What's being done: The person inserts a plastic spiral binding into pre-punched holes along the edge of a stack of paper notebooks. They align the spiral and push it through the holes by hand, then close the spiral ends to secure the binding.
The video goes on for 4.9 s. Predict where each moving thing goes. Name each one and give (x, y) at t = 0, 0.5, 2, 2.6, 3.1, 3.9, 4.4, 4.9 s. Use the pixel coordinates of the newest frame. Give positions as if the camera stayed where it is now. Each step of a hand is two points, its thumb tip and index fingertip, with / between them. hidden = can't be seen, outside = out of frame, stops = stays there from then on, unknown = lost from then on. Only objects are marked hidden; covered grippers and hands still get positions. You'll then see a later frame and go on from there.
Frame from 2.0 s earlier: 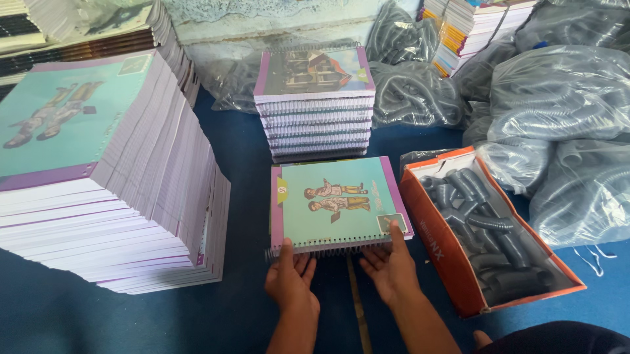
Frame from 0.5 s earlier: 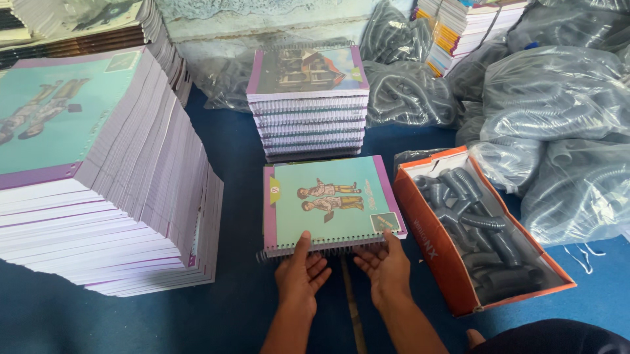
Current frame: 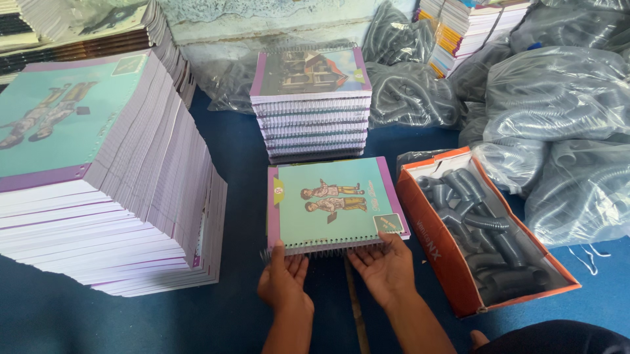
left hand: (279, 242)/(287, 252) (316, 243)/(314, 243) (281, 237)/(289, 256) (281, 241)/(290, 249) (280, 246)/(288, 245) (276, 247)/(279, 240) (274, 243)/(281, 250) (277, 236)/(282, 248)
right hand: (382, 231)/(370, 231) (373, 227)/(365, 243) (389, 234)/(378, 237) (393, 237)/(391, 241) (393, 224)/(382, 237) (391, 225)/(377, 242) (393, 225)/(378, 244) (373, 235)/(365, 234)

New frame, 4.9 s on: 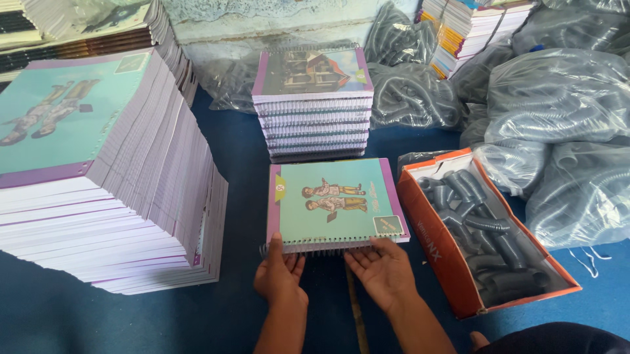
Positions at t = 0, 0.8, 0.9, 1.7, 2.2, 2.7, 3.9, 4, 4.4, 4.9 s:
left hand: (278, 236)/(282, 248) (286, 233)/(293, 249) (284, 227)/(295, 246) (294, 235)/(306, 246) (306, 237)/(309, 254) (322, 249)/(317, 245) (286, 240)/(294, 251) (285, 239)/(294, 251) (283, 238)/(287, 251) (267, 250)/(276, 245)
right hand: (373, 235)/(365, 234) (372, 231)/(365, 240) (376, 234)/(368, 235) (343, 246)/(345, 242) (354, 242)/(349, 241) (368, 240)/(359, 238) (391, 231)/(386, 245) (402, 236)/(397, 243) (403, 240)/(396, 244) (401, 240)/(387, 245)

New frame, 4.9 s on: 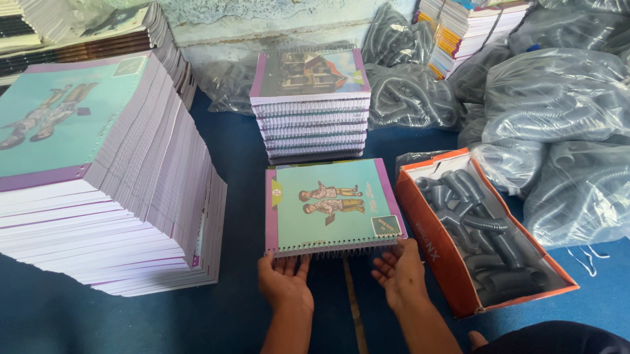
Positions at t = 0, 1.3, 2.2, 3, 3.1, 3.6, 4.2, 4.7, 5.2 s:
left hand: (266, 251)/(276, 246) (264, 252)/(277, 250) (292, 247)/(294, 245) (285, 235)/(295, 245) (285, 244)/(289, 243) (287, 235)/(299, 250) (315, 238)/(317, 251) (328, 243)/(323, 247) (273, 252)/(285, 249)
right hand: (400, 240)/(387, 245) (397, 229)/(388, 245) (403, 237)/(388, 239) (391, 234)/(386, 236) (389, 232)/(385, 243) (372, 240)/(370, 237) (354, 247)/(356, 237) (362, 240)/(355, 241) (376, 231)/(370, 238)

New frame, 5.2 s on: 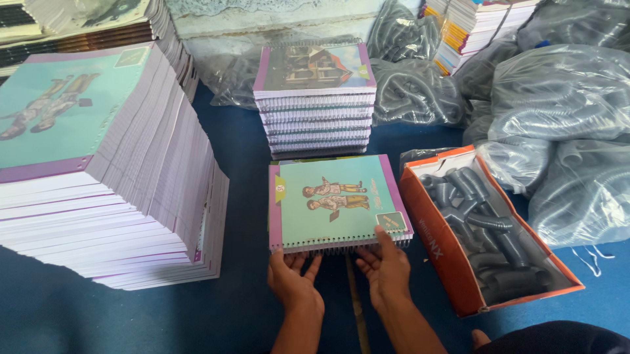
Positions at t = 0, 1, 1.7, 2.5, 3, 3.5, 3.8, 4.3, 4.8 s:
teal notebook with purple borders: (338, 201) (336, 201) (337, 201) (336, 201) (337, 201) (335, 201) (332, 193) (318, 225) (321, 246)
clear plastic spiral binding coil: (341, 244) (340, 245) (341, 244) (340, 244) (341, 244) (338, 241) (333, 216) (317, 204) (320, 221)
left hand: (275, 247)/(287, 244) (280, 239)/(293, 253) (280, 236)/(292, 249) (326, 246)/(324, 241) (344, 245)/(346, 269) (341, 247)/(347, 233) (338, 222)/(342, 206) (322, 215)/(328, 193) (330, 235)/(327, 211)
right hand: (379, 228)/(372, 235) (409, 233)/(402, 236) (392, 231)/(387, 229) (393, 226)/(380, 239) (396, 223)/(377, 241) (417, 220)/(383, 232) (428, 218)/(416, 212) (387, 221)/(388, 201) (387, 233)/(391, 214)

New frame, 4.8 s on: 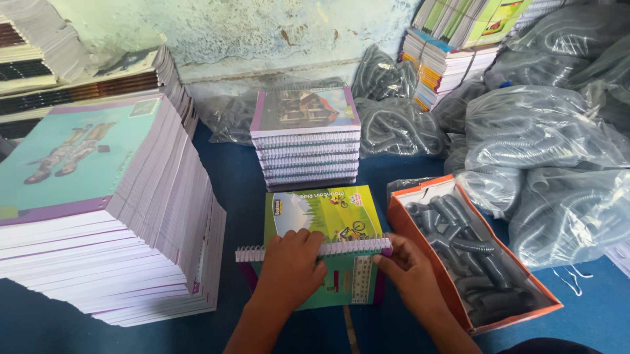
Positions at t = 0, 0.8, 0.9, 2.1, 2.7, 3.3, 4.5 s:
left hand: (324, 264)/(320, 241) (371, 256)/(374, 237) (372, 255)/(375, 236) (378, 253)/(374, 239) (380, 258)/(382, 248) (382, 248)/(385, 243) (381, 263)/(378, 247)
right hand: (379, 260)/(381, 241) (383, 251)/(376, 248) (384, 249)/(376, 248) (380, 252)/(372, 249) (392, 248)/(381, 244) stops

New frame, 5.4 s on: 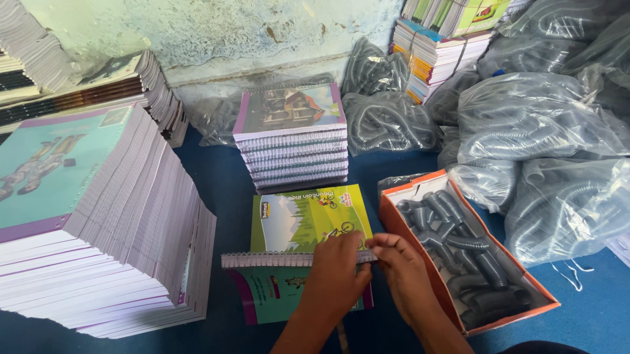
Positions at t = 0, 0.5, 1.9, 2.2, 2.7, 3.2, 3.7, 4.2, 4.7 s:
teal notebook with purple borders: (299, 285) (299, 281) (248, 281) (277, 280) (300, 286) (299, 283) stops
clear plastic spiral binding coil: (298, 259) (298, 252) (249, 236) (275, 258) (299, 266) (296, 256) (295, 249) stops
left hand: (367, 269)/(362, 237) (312, 250)/(288, 242) (260, 270)/(270, 200) (286, 273)/(300, 240) (315, 270)/(313, 253) (312, 266)/(305, 251) (353, 258)/(364, 240) (354, 254)/(358, 239) (355, 253)/(359, 245)
right hand: (381, 250)/(375, 242) (352, 269)/(357, 260) (336, 284)/(346, 249) (333, 299)/(328, 282) (360, 277)/(371, 246) (369, 256)/(365, 249) stops

